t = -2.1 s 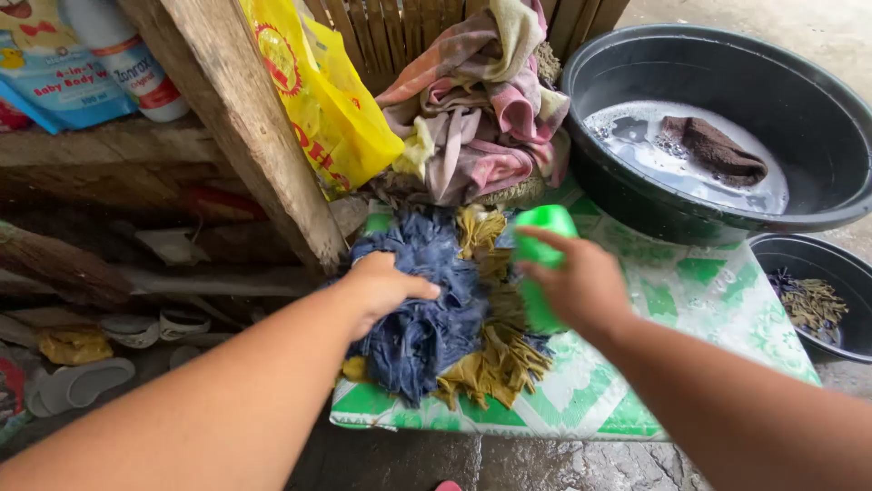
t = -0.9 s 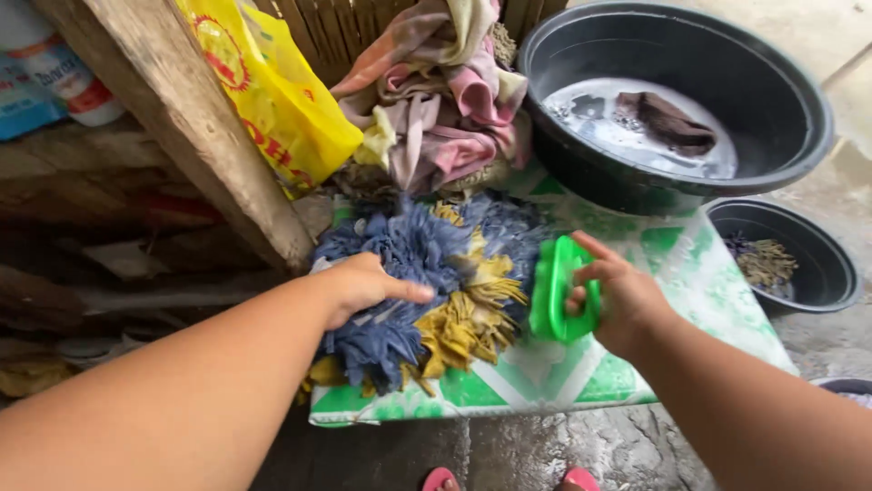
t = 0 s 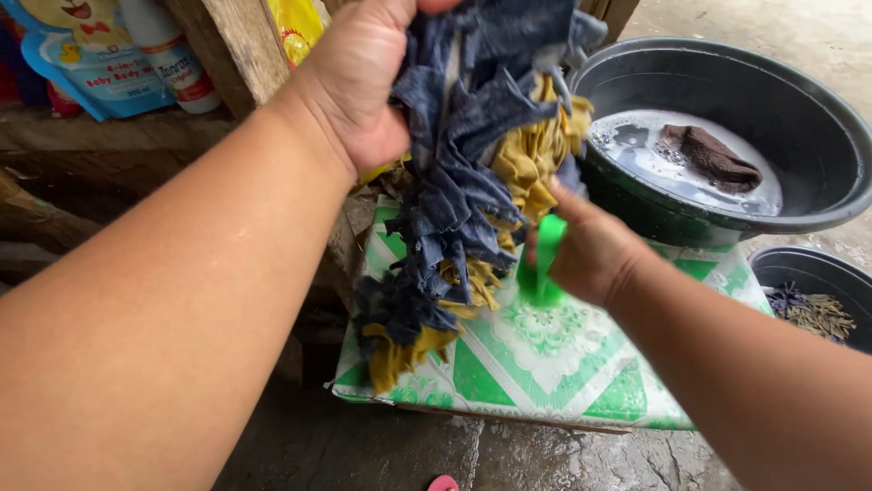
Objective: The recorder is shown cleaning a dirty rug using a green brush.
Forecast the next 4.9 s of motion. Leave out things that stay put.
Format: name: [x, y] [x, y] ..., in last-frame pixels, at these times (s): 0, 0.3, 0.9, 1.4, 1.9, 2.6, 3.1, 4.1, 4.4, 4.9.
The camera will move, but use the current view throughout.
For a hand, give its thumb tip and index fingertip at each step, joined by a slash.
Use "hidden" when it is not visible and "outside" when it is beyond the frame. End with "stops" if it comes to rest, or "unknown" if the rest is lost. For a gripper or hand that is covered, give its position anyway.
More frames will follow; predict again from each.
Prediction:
blue and yellow rag rug: [470, 184] [501, 227] [491, 298] [491, 297] [491, 304] [482, 295] [493, 281] [487, 296] [493, 303] [493, 301]
green scrub brush: [545, 262] [678, 230] [490, 278] [485, 293] [497, 303] [603, 279] [687, 243] [604, 287] [530, 312] [535, 314]
left hand: outside/[496, 6] [401, 102]/[435, 120] [401, 256]/[398, 259] [395, 259]/[395, 275] [401, 258]/[399, 272] [403, 256]/[410, 275] [392, 208]/[420, 182] [429, 276]/[432, 280] [427, 280]/[434, 295] [423, 285]/[417, 299]
right hand: [552, 176]/[532, 196] [661, 138]/[663, 147] [484, 311]/[461, 265] [468, 310]/[459, 270] [476, 318]/[465, 278] [586, 265]/[589, 247] [708, 231]/[674, 235] [581, 293]/[587, 255] [519, 344]/[509, 300] [514, 342]/[507, 299]

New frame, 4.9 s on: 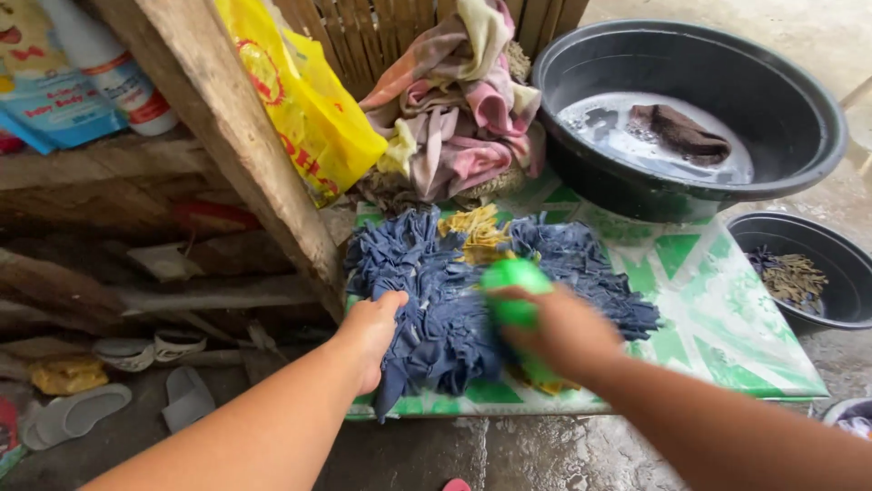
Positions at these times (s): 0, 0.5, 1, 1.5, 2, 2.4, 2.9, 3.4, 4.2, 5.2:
blue and yellow rag rug: [477, 300] [491, 275] [460, 277] [455, 278] [460, 278] [548, 241] [659, 260] [662, 237] [552, 307] [545, 306]
green scrub brush: [520, 307] [640, 295] [520, 246] [549, 239] [545, 245] [618, 167] [818, 294] outside [718, 253] [721, 318]
left hand: [405, 295]/[400, 311] [431, 233]/[439, 218] [428, 286]/[391, 273] [391, 259]/[394, 263] [406, 263]/[404, 265] [516, 277]/[491, 179] [492, 260]/[481, 245] [441, 122]/[447, 122] [485, 311]/[484, 278] [471, 334]/[470, 322]
right hand: [504, 338]/[491, 296] [643, 297]/[640, 307] [485, 264]/[503, 202] [531, 259]/[533, 203] [507, 270]/[510, 217] [609, 223]/[593, 219] outside outside/[870, 185] [671, 278]/[675, 239] [686, 315]/[691, 288]

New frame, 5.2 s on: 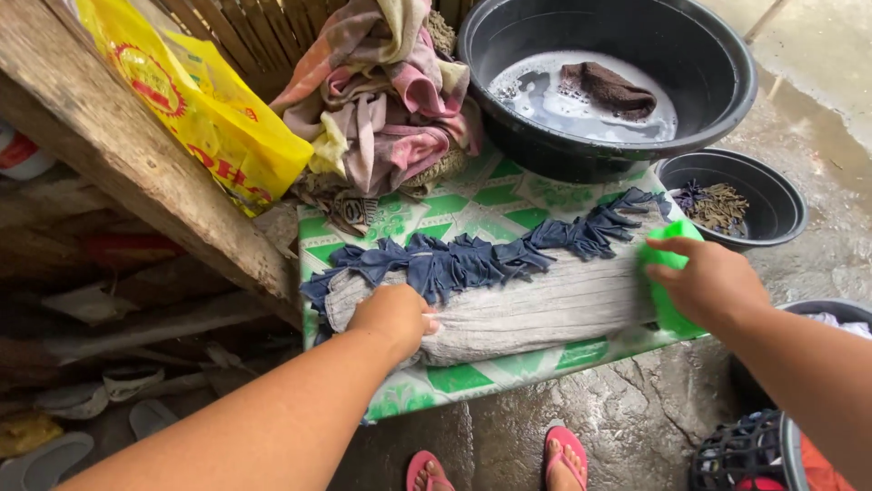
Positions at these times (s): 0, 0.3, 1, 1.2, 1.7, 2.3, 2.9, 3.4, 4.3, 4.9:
blue and yellow rag rug: [504, 286] [535, 286] [539, 288] [541, 281] [548, 289] [529, 291] [516, 292] [499, 295] [514, 271] [520, 269]
green scrub brush: [674, 273] [529, 298] [762, 209] [783, 152] [479, 294] [536, 274] [630, 259] [687, 291] [530, 259] [565, 250]
left hand: [432, 329]/[430, 315] [439, 338]/[435, 323] [408, 258]/[402, 262] [403, 220]/[396, 225] [372, 329]/[418, 264] [359, 334]/[413, 270] [357, 329]/[404, 272] [377, 302]/[370, 318] [339, 270]/[346, 274] [341, 267]/[344, 277]
right hand: [641, 274]/[643, 246] [529, 333]/[510, 298] [761, 211]/[750, 216] [792, 147]/[764, 152] [495, 336]/[455, 291] [524, 282]/[540, 283] [616, 279]/[600, 234] [704, 285]/[693, 290] [529, 298]/[498, 261] [562, 286]/[529, 235]

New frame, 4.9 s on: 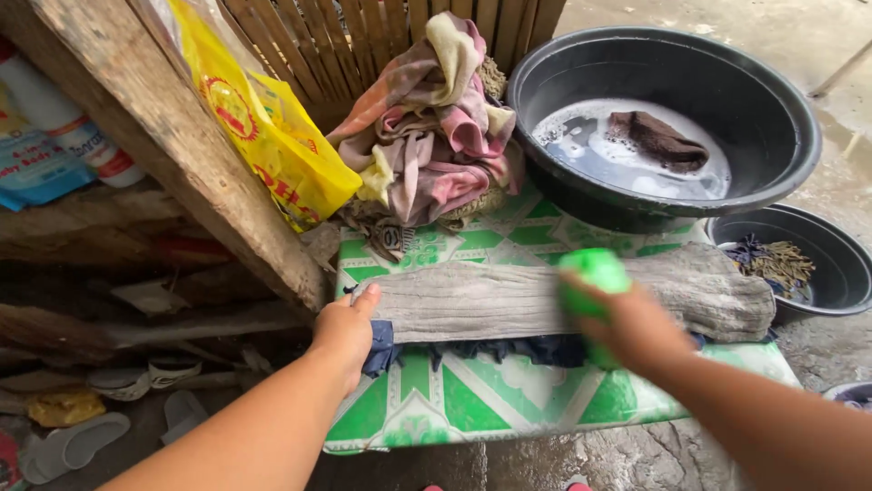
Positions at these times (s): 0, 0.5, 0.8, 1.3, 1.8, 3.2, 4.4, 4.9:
blue and yellow rag rug: [545, 307] [546, 313] [543, 313] [556, 302] [561, 299] [521, 309] [531, 311] [504, 289]
green scrub brush: [593, 293] [573, 299] [731, 284] [830, 257] [513, 282] [707, 293] [615, 265] [682, 264]
left hand: [373, 287]/[375, 295] [379, 291]/[372, 296] [430, 340]/[420, 281] [373, 277]/[386, 264] [395, 275]/[393, 278] [386, 275]/[388, 276] [385, 291]/[383, 297] [378, 236]/[396, 250]
right hand: [587, 329]/[557, 275] [571, 335]/[542, 284] [745, 259]/[783, 254] [821, 253]/[804, 251] [493, 308]/[541, 223] [707, 294]/[694, 292] [586, 282]/[585, 243] [685, 239]/[699, 211]

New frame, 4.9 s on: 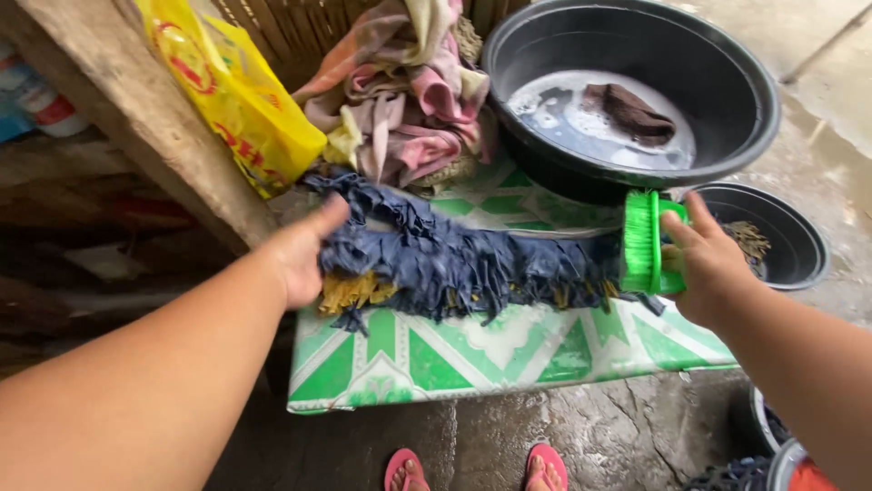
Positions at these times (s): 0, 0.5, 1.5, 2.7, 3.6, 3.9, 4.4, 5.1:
blue and yellow rag rug: [477, 262] [498, 257] [473, 275] [466, 274] [478, 269] [479, 272] [473, 270] [497, 274]
green scrub brush: [651, 243] [676, 244] [496, 239] [522, 230] [517, 296] [594, 281] [664, 303] [613, 253]
left hand: [351, 203]/[370, 219] [358, 197]/[360, 203] [352, 275]/[353, 267] [313, 230]/[321, 230] [305, 242]/[307, 247] [311, 253]/[314, 258] [305, 252]/[306, 256] [430, 306]/[435, 259]
right hand: [654, 218]/[671, 191] [680, 244]/[663, 242] [466, 242]/[517, 189] [502, 255]/[506, 230] [507, 321]/[495, 274] [563, 283]/[576, 247] [639, 298]/[648, 262] [596, 293]/[587, 243]

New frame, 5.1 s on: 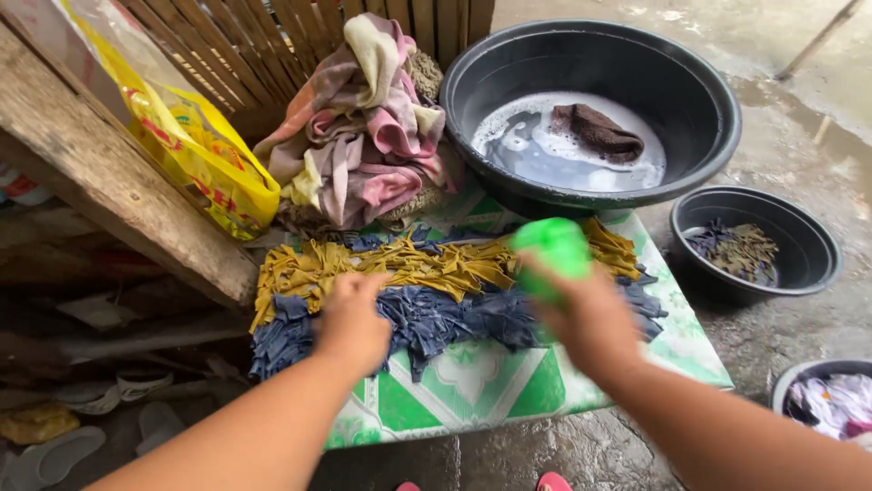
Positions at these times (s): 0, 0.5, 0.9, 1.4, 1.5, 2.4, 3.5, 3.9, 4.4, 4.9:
blue and yellow rag rug: [450, 293] [425, 287] [426, 281] [439, 290] [421, 290] [436, 282] [446, 287] [448, 285] [452, 285] [439, 288]
green scrub brush: [550, 266] [541, 260] [517, 236] [350, 283] [456, 252] [252, 328] [390, 255] [305, 296] [281, 310] [276, 318]
left hand: [382, 329]/[387, 282] [496, 254]/[477, 250] [551, 275]/[494, 199] [373, 297]/[316, 229] [479, 283]/[421, 250] [293, 322]/[258, 287] [418, 274]/[389, 239] [342, 290]/[316, 256] [326, 297]/[293, 270] [318, 305]/[288, 273]
right hand: [539, 308]/[522, 258] [540, 289]/[547, 213] [629, 310]/[580, 271] [623, 294]/[554, 264] [574, 298]/[562, 281] [617, 290]/[567, 272] [625, 284]/[565, 260] [609, 290]/[559, 269] [630, 281]/[564, 259] [614, 291]/[570, 279]

